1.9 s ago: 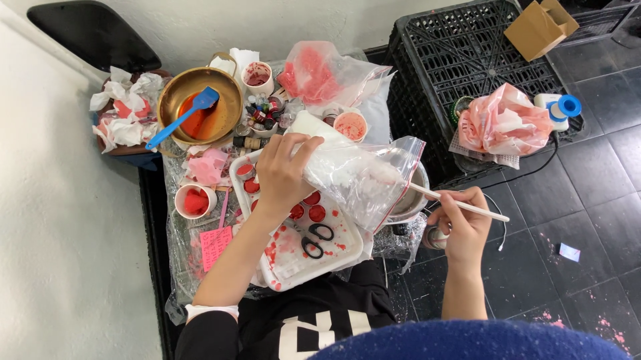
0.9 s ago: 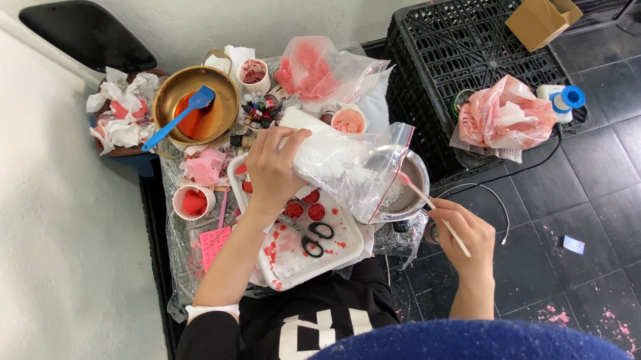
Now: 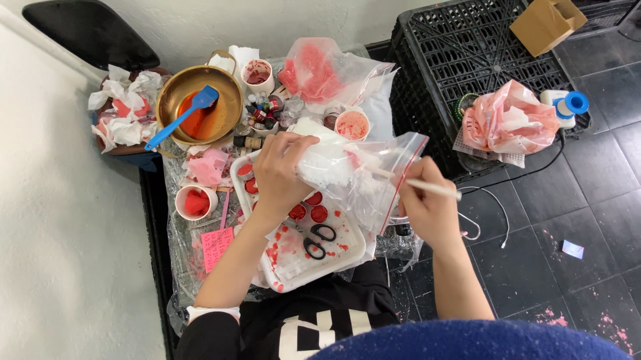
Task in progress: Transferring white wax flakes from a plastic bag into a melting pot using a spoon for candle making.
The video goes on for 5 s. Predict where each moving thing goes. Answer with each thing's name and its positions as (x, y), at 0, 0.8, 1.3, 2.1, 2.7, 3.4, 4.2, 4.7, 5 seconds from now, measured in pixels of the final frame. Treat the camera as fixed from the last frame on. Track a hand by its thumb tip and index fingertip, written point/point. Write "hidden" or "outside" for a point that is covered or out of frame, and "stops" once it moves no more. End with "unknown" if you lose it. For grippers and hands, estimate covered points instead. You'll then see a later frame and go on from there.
pink spoon with long white handle: (401, 178) (416, 174) (450, 188) (452, 214) (468, 212) (425, 195) (453, 198) (445, 217) (465, 213)
left hand: (327, 165)/(315, 140) (323, 164)/(318, 140) (323, 163)/(314, 138) (321, 162)/(312, 137) (319, 163)/(311, 138) (334, 167)/(326, 141) (327, 165)/(316, 142) (318, 164)/(310, 140) (313, 167)/(303, 143)
right hand: (397, 178)/(406, 185) (422, 169)/(425, 178) (462, 185)/(468, 193) (455, 214)/(462, 219) (472, 211)/(482, 213) (424, 194)/(428, 194) (463, 197)/(468, 203) (450, 223)/(451, 224) (468, 214)/(476, 214)

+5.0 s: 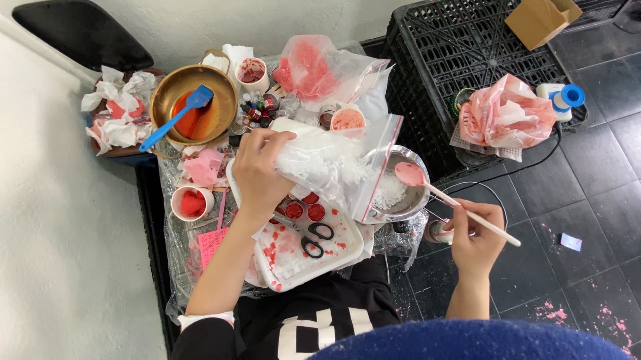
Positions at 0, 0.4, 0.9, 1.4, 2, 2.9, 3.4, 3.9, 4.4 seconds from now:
clear zip bag of white wax flakes: (332, 165) (315, 166) (265, 186) (155, 256) (181, 250) (212, 243) (232, 245) (241, 242) (245, 244)
pink spoon with long white handle: (456, 205) (455, 207) (449, 212) (263, 228) hidden hidden hidden hidden hidden
left hand: (303, 162)/(292, 138) (287, 167)/(276, 148) (240, 199)/(225, 181) (146, 267)/(122, 266) (166, 265)/(141, 259) (234, 268)/(184, 260) (226, 194)/(232, 185) (235, 188)/(240, 185) (243, 189)/(247, 190)
right hand: (459, 206)/(467, 206) (457, 206)/(464, 206) (448, 208)/(458, 208) (263, 235)/(267, 229) (229, 225)/(224, 224) (240, 233)/(246, 213) (255, 235)/(252, 211) (252, 202)/(255, 199) (251, 202)/(260, 204)

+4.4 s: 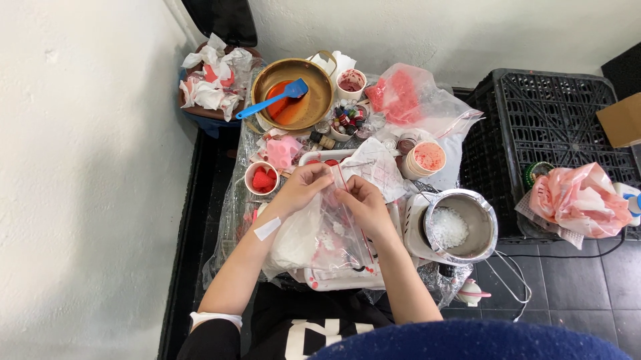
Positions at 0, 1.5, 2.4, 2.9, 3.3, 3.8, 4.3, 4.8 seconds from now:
left hand: (331, 178)/(332, 181) (338, 188)/(330, 186) (332, 196)/(333, 185) (334, 198)/(334, 181) (328, 192)/(328, 174) (332, 193)/(331, 177) (328, 196)/(328, 179) (333, 205)/(333, 193)
right hand: (337, 193)/(344, 197) (341, 196)/(346, 202) (337, 212)/(351, 216) (339, 213)/(347, 216) (341, 219)/(355, 226) (342, 215)/(347, 222) (338, 215)/(346, 220) (338, 211)/(338, 209)

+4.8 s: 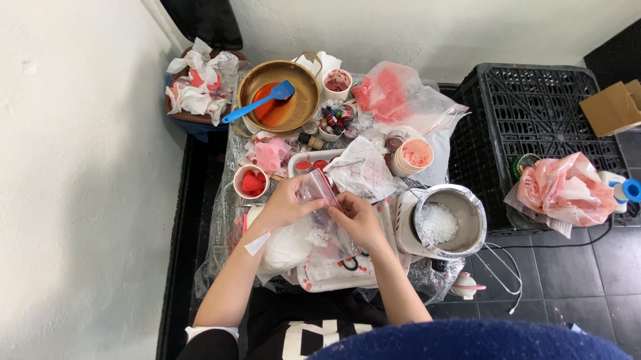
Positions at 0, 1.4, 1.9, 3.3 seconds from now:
clear zip bag of white wax flakes: (301, 230) (299, 226) (296, 223) (362, 190)
left hand: (325, 204)/(325, 192) (310, 187)/(312, 180) (299, 197)/(287, 171) (343, 198)/(333, 162)
right hand: (330, 209)/(330, 207) (334, 207)/(335, 215) (331, 208)/(332, 218) (363, 198)/(373, 183)

